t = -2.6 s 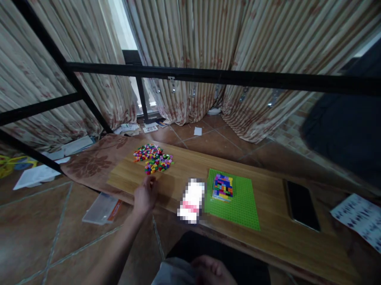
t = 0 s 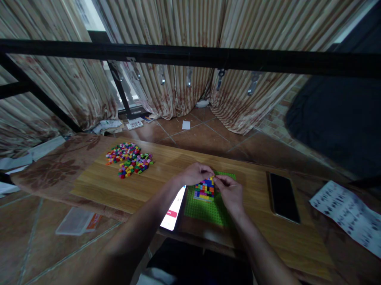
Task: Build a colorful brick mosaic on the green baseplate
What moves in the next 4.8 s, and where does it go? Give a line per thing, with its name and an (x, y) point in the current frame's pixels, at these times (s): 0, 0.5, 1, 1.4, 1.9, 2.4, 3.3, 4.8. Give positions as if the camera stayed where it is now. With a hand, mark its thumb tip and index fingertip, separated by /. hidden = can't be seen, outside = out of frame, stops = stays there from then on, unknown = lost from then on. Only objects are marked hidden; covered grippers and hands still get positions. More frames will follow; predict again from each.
smartphone with lit screen: (173, 209) (173, 209) (173, 209) (173, 209) (169, 210) (172, 235) (275, 245) (263, 226)
left hand: (212, 176)/(214, 179) (212, 179)/(214, 179) (212, 179)/(214, 179) (168, 178)/(170, 172) (157, 224)/(161, 211) (166, 267)/(175, 246) (269, 276)/(261, 251) (127, 173)/(132, 168)
right hand: (214, 177)/(213, 177) (214, 177)/(213, 177) (213, 179)/(213, 178) (216, 206)/(215, 201) (176, 233)/(183, 214) (184, 255)/(182, 244) (287, 272)/(277, 255) unknown

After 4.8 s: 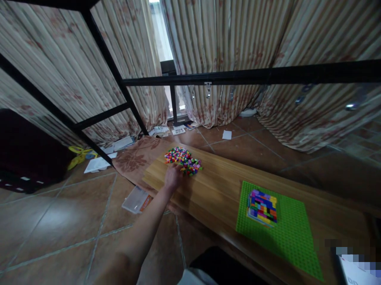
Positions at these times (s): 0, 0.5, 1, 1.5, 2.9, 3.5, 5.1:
small green brick: hidden hidden (231, 197) (276, 212) (270, 192) (268, 192) hidden
left hand: (181, 172)/(185, 168) (188, 171)/(190, 170) (230, 200)/(231, 199) (271, 213)/(278, 215) (265, 193)/(268, 196) (265, 193)/(269, 196) (194, 179)/(197, 180)

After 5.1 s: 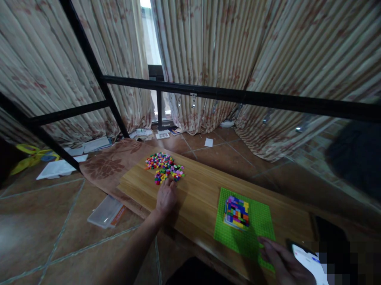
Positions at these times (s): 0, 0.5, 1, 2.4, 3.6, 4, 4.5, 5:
left hand: (176, 186)/(178, 188) (191, 195)/(193, 195) (235, 201)/(242, 195) (237, 199)/(239, 196) (209, 190)/(211, 186) (169, 186)/(169, 183) (177, 190)/(178, 187) (227, 201)/(228, 201)
right hand: (266, 242)/(261, 240) (266, 243)/(258, 239) (257, 211)/(249, 205) (246, 199)/(242, 195) (253, 207)/(252, 203) (249, 234)/(247, 227) (240, 247)/(235, 239) (251, 243)/(244, 236)

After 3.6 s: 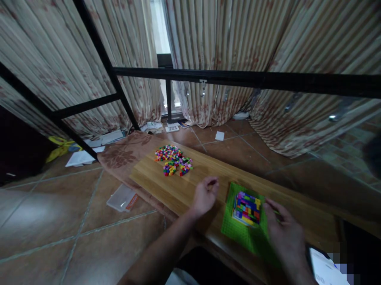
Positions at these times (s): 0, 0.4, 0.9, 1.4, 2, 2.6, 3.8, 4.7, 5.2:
small dark brick: hidden hidden hidden (236, 195) (246, 194) (247, 194) (242, 191) hidden hidden
left hand: (218, 184)/(220, 181) (177, 178)/(177, 175) (184, 182)/(185, 180) (236, 196)/(237, 196) (244, 194)/(247, 193) (244, 197)/(248, 199) (242, 194)/(244, 191) (245, 191)/(244, 193) (247, 193)/(248, 194)
right hand: (265, 205)/(264, 200) (258, 231)/(256, 224) (248, 244)/(242, 235) (260, 241)/(252, 233) (276, 216)/(267, 210) (257, 195)/(251, 191) (245, 193)/(241, 191) (268, 191)/(257, 190) (259, 196)/(250, 196)

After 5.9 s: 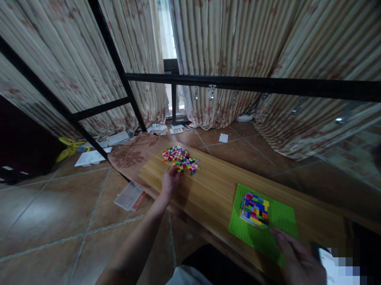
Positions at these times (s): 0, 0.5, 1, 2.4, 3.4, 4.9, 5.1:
small green brick: hidden hidden (260, 236) (265, 205) hidden hidden hidden
left hand: (180, 173)/(181, 169) (191, 176)/(193, 175) (258, 239)/(259, 236) (262, 201)/(262, 194) (263, 201)/(264, 197) (187, 174)/(189, 171) (188, 175)/(190, 171)
right hand: (279, 234)/(274, 231) (277, 237)/(270, 232) (264, 242)/(258, 236) (272, 206)/(269, 205) (268, 203)/(270, 201) (276, 232)/(273, 230) (276, 232)/(273, 230)

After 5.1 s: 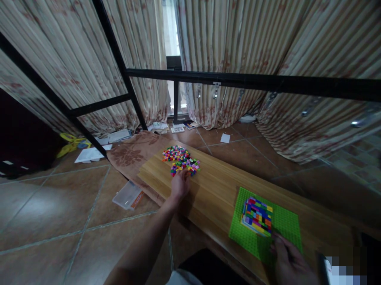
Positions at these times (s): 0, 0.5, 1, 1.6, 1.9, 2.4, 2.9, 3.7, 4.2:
small toy brick: hidden hidden (262, 205) (268, 206) (268, 207) (266, 212) hidden hidden hidden
left hand: (188, 176)/(190, 172) (196, 170)/(200, 172) (256, 204)/(261, 208) (268, 208)/(268, 211) (265, 209)/(265, 212) (266, 212)/(261, 207) (265, 211)/(260, 210) (257, 211)/(260, 209) (253, 213)/(264, 209)
right hand: (279, 241)/(276, 237) (278, 240)/(274, 237) (283, 237)/(273, 232) (285, 237)/(274, 231) (286, 238)/(275, 232) (283, 238)/(273, 231) (285, 238)/(273, 232) (276, 215)/(267, 207) (271, 210)/(262, 207)

